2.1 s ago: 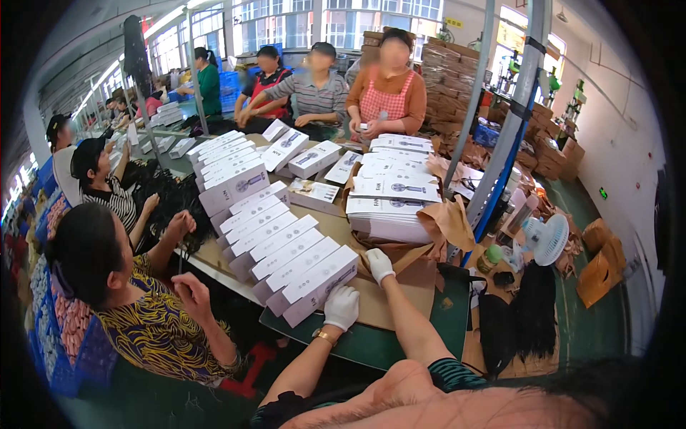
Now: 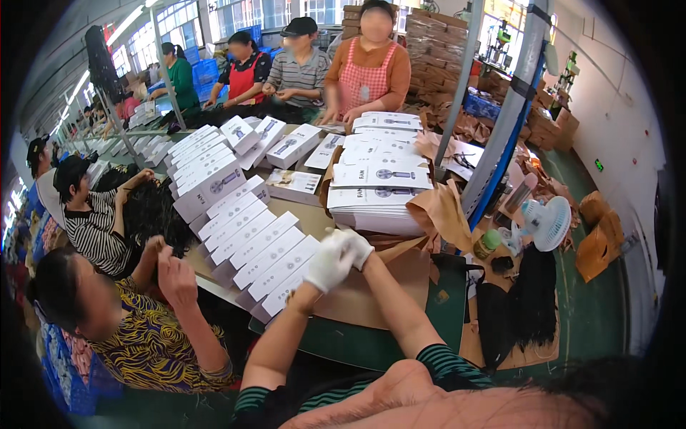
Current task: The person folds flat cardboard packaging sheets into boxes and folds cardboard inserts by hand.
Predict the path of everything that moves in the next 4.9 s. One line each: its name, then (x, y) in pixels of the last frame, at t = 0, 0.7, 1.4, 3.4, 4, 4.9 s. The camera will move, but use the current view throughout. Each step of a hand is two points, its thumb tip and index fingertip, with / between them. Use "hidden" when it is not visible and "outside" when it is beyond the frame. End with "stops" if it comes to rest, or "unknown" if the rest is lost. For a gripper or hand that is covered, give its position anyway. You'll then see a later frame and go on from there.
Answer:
stack of flat white FAN box sheets: (377, 206) (377, 206) (384, 216) (388, 283) (376, 340) (378, 347)
left hand: (358, 250)/(359, 240) (367, 174)/(364, 170) (392, 222)/(369, 203) (365, 272)/(358, 246) (354, 349)/(346, 317) (352, 330)/(341, 301)
right hand: (335, 237)/(328, 230) (365, 219)/(346, 210) (395, 238)/(362, 235) (401, 314)/(392, 296) (386, 377)/(383, 365) (378, 302)/(386, 285)

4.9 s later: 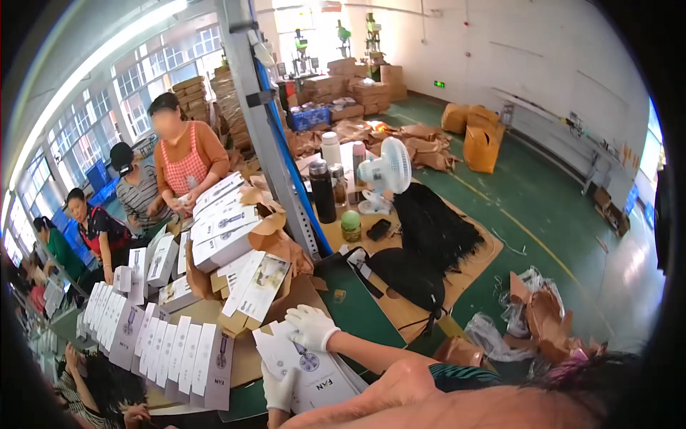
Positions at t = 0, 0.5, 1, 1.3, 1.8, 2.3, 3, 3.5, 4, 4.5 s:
stack of flat white FAN box sheets: (311, 370) (312, 396) stops
white FAN box: (305, 359) (297, 368) (186, 414) outside outside (245, 423) (191, 414) stops
white FAN box: hidden hidden hidden hidden hidden hidden (317, 361) (268, 353) (241, 361) (280, 402)
left hand: (294, 371)/(271, 355) (298, 370)/(258, 356) (238, 381)/(204, 370) (218, 393)/(196, 393) (239, 404)/(220, 396) (258, 388)/(223, 361) (299, 349)/(262, 338) (293, 353)/(240, 331) (277, 362)/(259, 362) (273, 378)/(250, 375)
right hand: (292, 336)/(289, 319) (275, 324)/(281, 317) (204, 362)/(181, 322) (223, 361)/(208, 355) (245, 382)/(222, 365) (257, 341)/(248, 340) (300, 325)/(294, 317) (261, 332)/(259, 321) (279, 319)/(272, 312) (285, 361)/(267, 345)

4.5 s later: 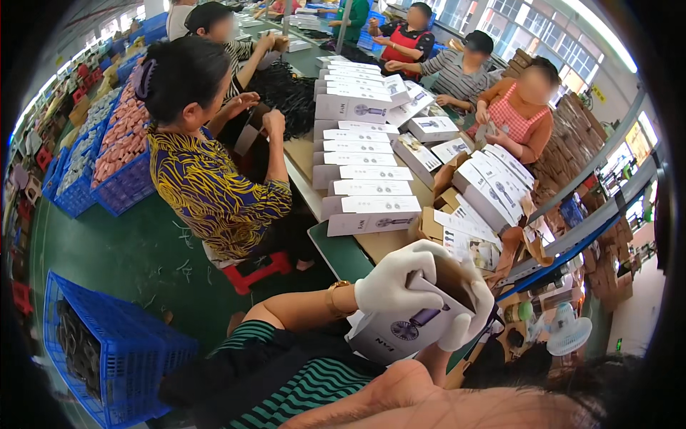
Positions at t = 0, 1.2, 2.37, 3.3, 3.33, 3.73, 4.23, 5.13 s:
white FAN box: (409, 316) (373, 222) stops
white FAN box: hidden (402, 322) (435, 302) (422, 295) (419, 296) (444, 254) (368, 235) (368, 235)
white FAN box: hidden (466, 239) (466, 239) (466, 239) (466, 239) (464, 242) (460, 245) (502, 240)
left hand: (436, 304)/(434, 281) (412, 309)/(415, 265) (436, 324)/(454, 278) (448, 272)/(445, 253) (450, 266)/(445, 247) (441, 258)/(459, 217) (412, 182)/(419, 158) (483, 228)/(498, 220)
right hand: (470, 317)/(465, 289) (436, 293)/(440, 290) (458, 291)/(473, 289) (479, 286)/(473, 267) (480, 284)/(472, 266) (513, 267)/(509, 253) (461, 244)/(475, 236) (531, 249)/(542, 233)

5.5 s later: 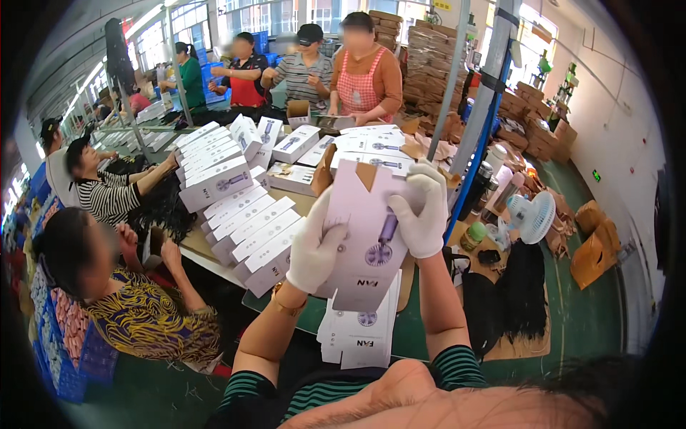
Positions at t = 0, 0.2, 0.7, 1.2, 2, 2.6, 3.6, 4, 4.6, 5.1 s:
white FAN box: (367, 234) (353, 247) (318, 253) (322, 294) (230, 180) (212, 190) stops
white FAN box: hidden hidden hidden hidden (359, 307) (361, 313) (335, 253) (314, 254) (306, 301) (245, 186)
left hand: (340, 228)/(332, 189) (355, 257)/(302, 200) (317, 254)/(301, 223) (336, 275)/(319, 258) (249, 182)/(247, 157) (366, 306)/(336, 269) (354, 273)/(331, 230) (367, 281)/(356, 261) (329, 275)/(320, 244) (263, 197)/(249, 169)
right hand: (394, 195)/(409, 183) (372, 225)/(395, 223) (356, 238)/(350, 229) (359, 272)/(358, 231) (367, 244)/(371, 222) (379, 275)/(383, 266) (391, 251)/(387, 192) (384, 239)/(385, 222) (349, 262)/(345, 255) (360, 240)/(360, 225)

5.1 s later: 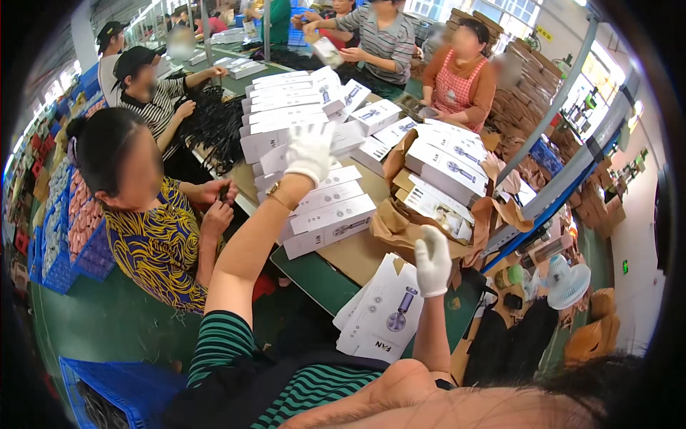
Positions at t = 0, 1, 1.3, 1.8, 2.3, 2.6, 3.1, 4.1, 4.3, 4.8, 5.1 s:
white FAN box: (329, 227) (327, 186) (217, 189) (217, 189) (217, 189) (217, 189) (217, 189) hidden hidden hidden hidden
white FAN box: (388, 309) (388, 309) (389, 313) (400, 268) (400, 258) (384, 263) (353, 323) (316, 194) stops
white FAN box: hidden hidden hidden hidden hidden hidden hidden (382, 320) (382, 320) (389, 324) (422, 294)
left hand: (337, 161)/(333, 126) (330, 174)/(334, 161) (385, 275)/(377, 237) (395, 283)/(376, 215) (389, 270)/(382, 235) (400, 300)/(406, 286) (362, 305)/(355, 268) (326, 201)/(321, 177) (349, 221)/(342, 194) (396, 323)/(387, 278) (413, 317)/(417, 273)
right hand: (420, 244)/(425, 229) (415, 284)/(420, 273) (415, 280)/(423, 281) (433, 258)/(443, 271) (429, 262)/(430, 225) (428, 265)/(439, 242) (385, 305)/(387, 295) (403, 291)/(419, 274) (408, 294)/(422, 281) (418, 292)/(423, 292) (448, 302)/(463, 257)

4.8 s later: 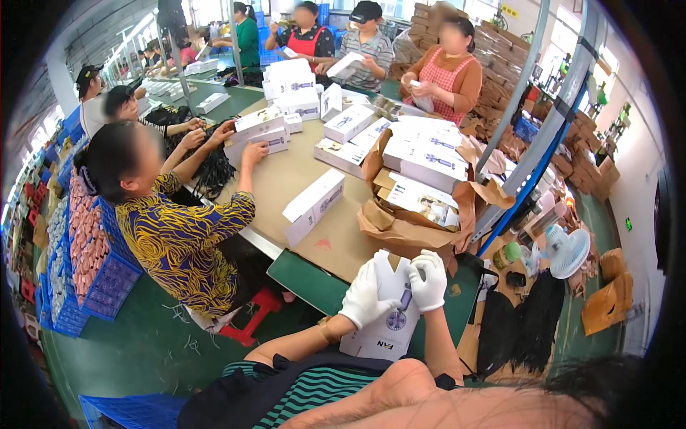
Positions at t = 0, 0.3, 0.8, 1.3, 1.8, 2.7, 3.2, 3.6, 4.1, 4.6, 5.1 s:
white FAN box: (388, 306) (406, 253) (385, 243) (356, 280) (361, 242) (348, 202) (329, 198) stops
white FAN box: hidden hidden hidden hidden hidden (388, 293) (388, 293) (390, 295) (388, 235) (392, 247) (369, 255)
left hand: (395, 303)/(378, 258) (402, 278)/(396, 231) (405, 272)/(408, 247) (368, 253)/(361, 230) (364, 244)/(360, 194) (351, 215)/(339, 178) (371, 238)/(360, 207) (391, 296)/(373, 246) (388, 241)/(376, 206) (388, 267)/(382, 238) (376, 246)/(366, 204)
right hand: (411, 268)/(415, 267) (429, 250)/(439, 213) (431, 234)/(440, 207) (390, 251)/(384, 239) (393, 224)/(393, 210) (387, 212)/(401, 189) (405, 272)/(417, 252) (408, 258)/(415, 255) (420, 229)/(413, 212) (415, 254)/(418, 224) (411, 233)/(408, 223)

